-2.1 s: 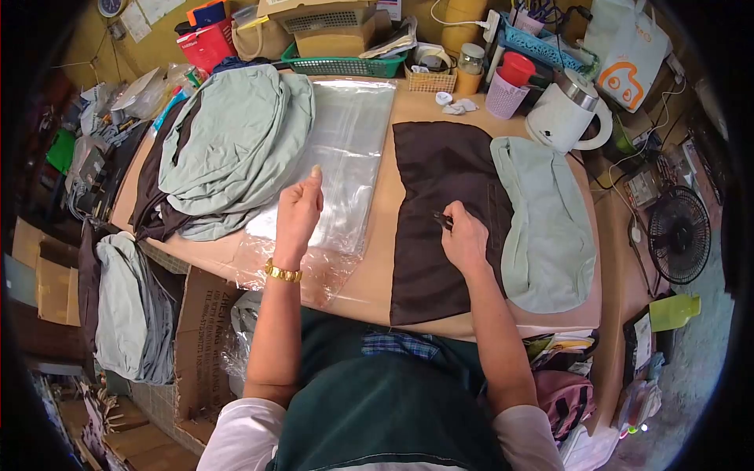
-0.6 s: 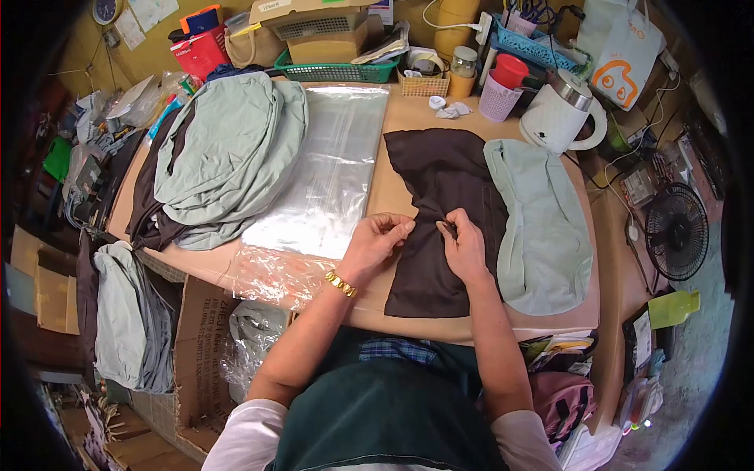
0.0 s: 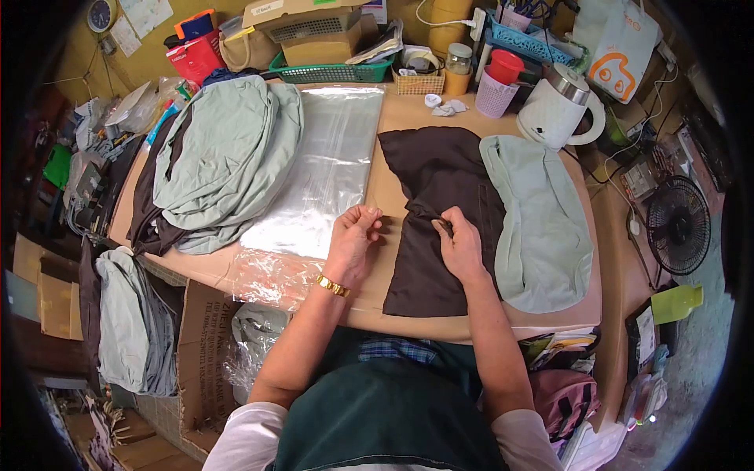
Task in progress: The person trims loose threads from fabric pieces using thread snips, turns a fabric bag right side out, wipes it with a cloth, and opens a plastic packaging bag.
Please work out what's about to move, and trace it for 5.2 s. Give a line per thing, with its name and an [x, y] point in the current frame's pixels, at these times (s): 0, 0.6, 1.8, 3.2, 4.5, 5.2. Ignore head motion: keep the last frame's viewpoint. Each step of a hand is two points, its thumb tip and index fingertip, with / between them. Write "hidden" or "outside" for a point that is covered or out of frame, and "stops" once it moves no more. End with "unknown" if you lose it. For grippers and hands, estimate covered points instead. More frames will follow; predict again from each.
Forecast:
black thread snips: [445, 226] [438, 230] [444, 221] hidden [424, 289] [453, 281]
left hand: [374, 206]/[377, 214] [403, 220]/[403, 224] [390, 228]/[395, 227] [378, 224]/[380, 238] [387, 270]/[378, 266] [409, 274]/[406, 239]
right hand: [436, 224]/[444, 223] [426, 225]/[438, 223] [436, 217]/[447, 219] [427, 201]/[446, 183] [419, 292]/[425, 282] [431, 277]/[438, 282]

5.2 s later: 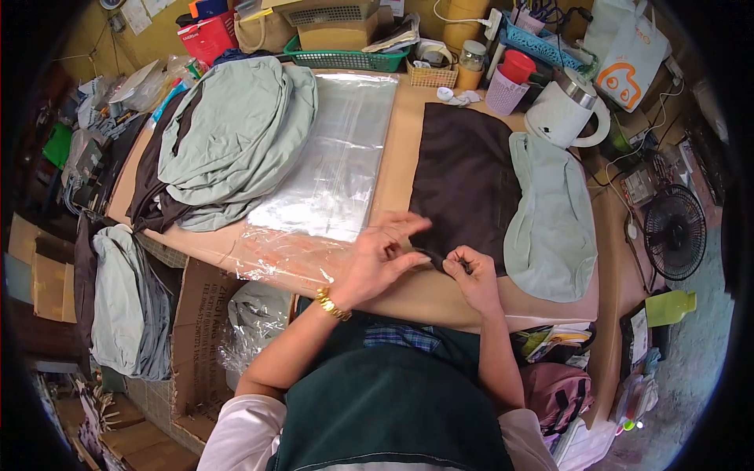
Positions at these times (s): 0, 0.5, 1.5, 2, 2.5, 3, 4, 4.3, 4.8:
black thread snips: [463, 266] [445, 267] [424, 248] [419, 251] [470, 235] [388, 231] [401, 240] [396, 241] [437, 227]
left hand: [423, 256]/[421, 221] [403, 234]/[405, 234] [395, 231]/[399, 238] [396, 235]/[396, 241] [337, 221]/[343, 230] [333, 235]/[338, 228] [365, 229]/[373, 240] [372, 234]/[376, 244] [372, 234]/[382, 236]
right hand: [442, 261]/[448, 266] [426, 271]/[436, 256] [424, 256]/[439, 247] [420, 260]/[436, 247] [455, 238]/[472, 220] [388, 239]/[393, 228] [403, 247]/[412, 231] [402, 248]/[413, 246] [407, 228]/[418, 231]

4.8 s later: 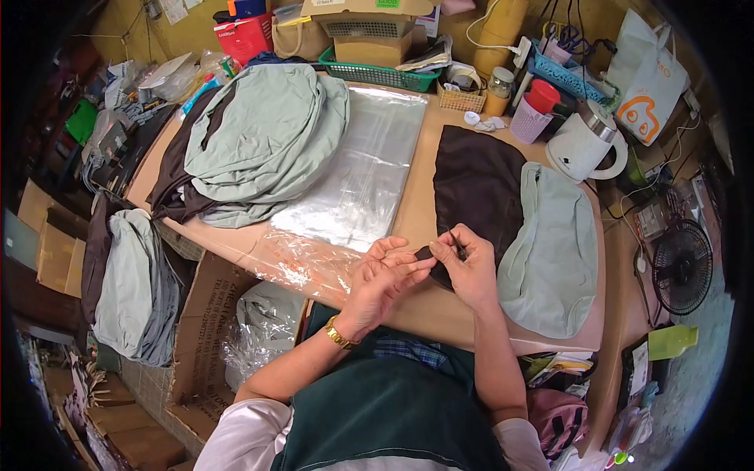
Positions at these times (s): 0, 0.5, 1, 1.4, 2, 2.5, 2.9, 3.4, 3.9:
pale green fabric bag with brown lining: [514, 225] [514, 225] [513, 225] [506, 231] [524, 240] [529, 239] [503, 235] stops
black thread snips: [457, 247] [430, 263] [425, 260] [463, 268] [504, 276] [490, 247] [469, 249] [424, 297] hidden
left hand: [397, 248]/[405, 251] [401, 244]/[406, 252] [408, 250]/[410, 257] [338, 206]/[338, 190] [393, 210]/[392, 229] [424, 314]/[435, 269] [392, 311]/[395, 294] [413, 301]/[408, 287] [381, 345]/[404, 315]
right hand: [430, 246]/[439, 250] [431, 268]/[441, 252] [427, 270]/[435, 257] [475, 277]/[493, 253] [507, 277]/[509, 258] [496, 254]/[503, 228] [449, 253]/[448, 248] [387, 304]/[391, 292] [459, 261]/[470, 231]

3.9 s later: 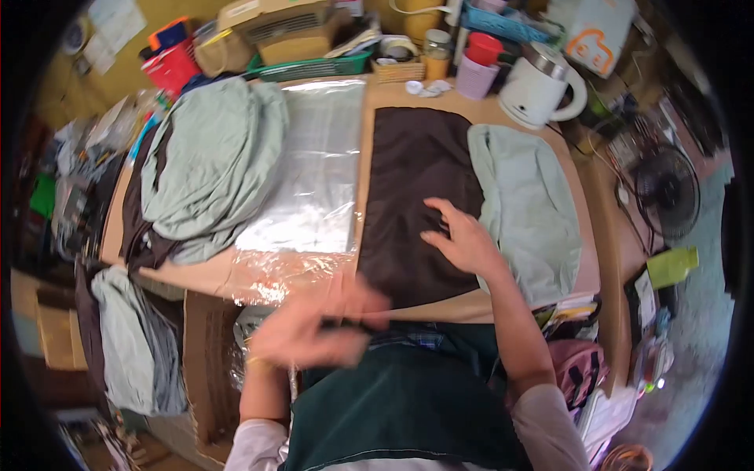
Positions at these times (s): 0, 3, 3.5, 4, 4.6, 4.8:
pale green fabric bag with brown lining: [467, 206] hidden [456, 217] [456, 217] [453, 232] [442, 237]

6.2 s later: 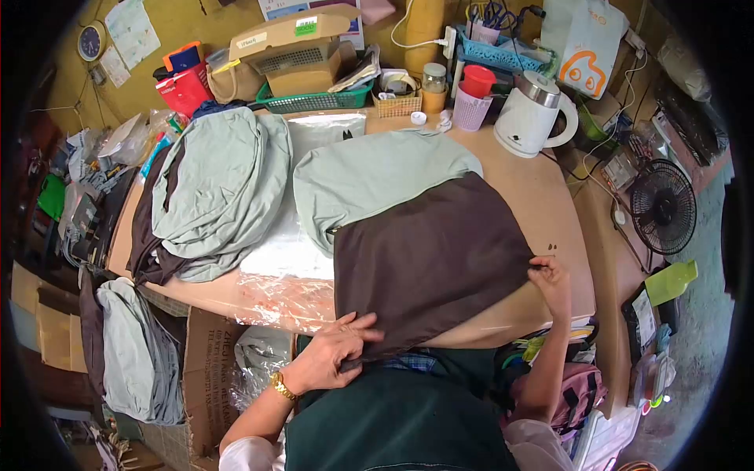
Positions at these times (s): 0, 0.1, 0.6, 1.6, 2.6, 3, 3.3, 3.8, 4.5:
pale green fabric bag with brown lining: [412, 224] [410, 227] [398, 226] [411, 234] [437, 187] [451, 199] [418, 232] [396, 188] [454, 191]
left hand: [363, 359]/[358, 355] [373, 353]/[371, 344] [428, 340]/[427, 320] [355, 231]/[352, 221] [467, 293]/[479, 284] [449, 298]/[446, 290] [385, 203]/[407, 166] [423, 299]/[452, 279] [397, 322]/[395, 309]
right hand: [531, 270]/[533, 261] [527, 279]/[529, 268] [432, 333]/[434, 315] [444, 313]/[448, 298] [428, 230]/[439, 206] [420, 220]/[424, 200] [420, 225]/[420, 207] [419, 158]/[420, 136] [488, 184]/[497, 161]

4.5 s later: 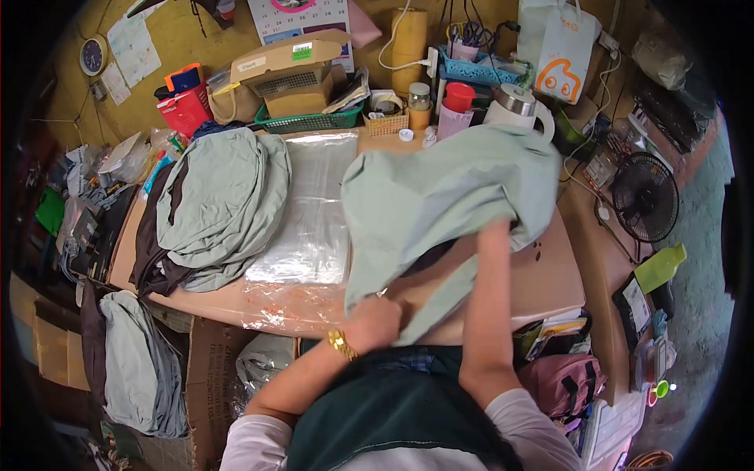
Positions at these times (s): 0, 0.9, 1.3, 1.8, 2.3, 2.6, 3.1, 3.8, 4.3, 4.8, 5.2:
pale green fabric bag with brown lining: [442, 200] [423, 223] [399, 248] [407, 239] [414, 236] [414, 232] [412, 232] [416, 240] [443, 216] [430, 232] [439, 236]
left hand: [394, 319]/[392, 308] [399, 282]/[381, 262] [380, 277]/[376, 260] [391, 282]/[393, 271] [395, 288]/[396, 269] [404, 269]/[398, 265] [420, 238]/[417, 232] [344, 192]/[338, 183] [343, 211]/[332, 207] [376, 282]/[371, 274] [386, 305]/[378, 299]
right hand: [470, 188]/[477, 167] [471, 230]/[469, 209] [432, 286]/[431, 280] [406, 300]/[406, 278] [398, 313]/[408, 283] [396, 310]/[408, 281] [394, 312]/[403, 281] [481, 176]/[481, 173] [505, 184]/[511, 185] [465, 264]/[469, 253] [395, 305]/[401, 296]

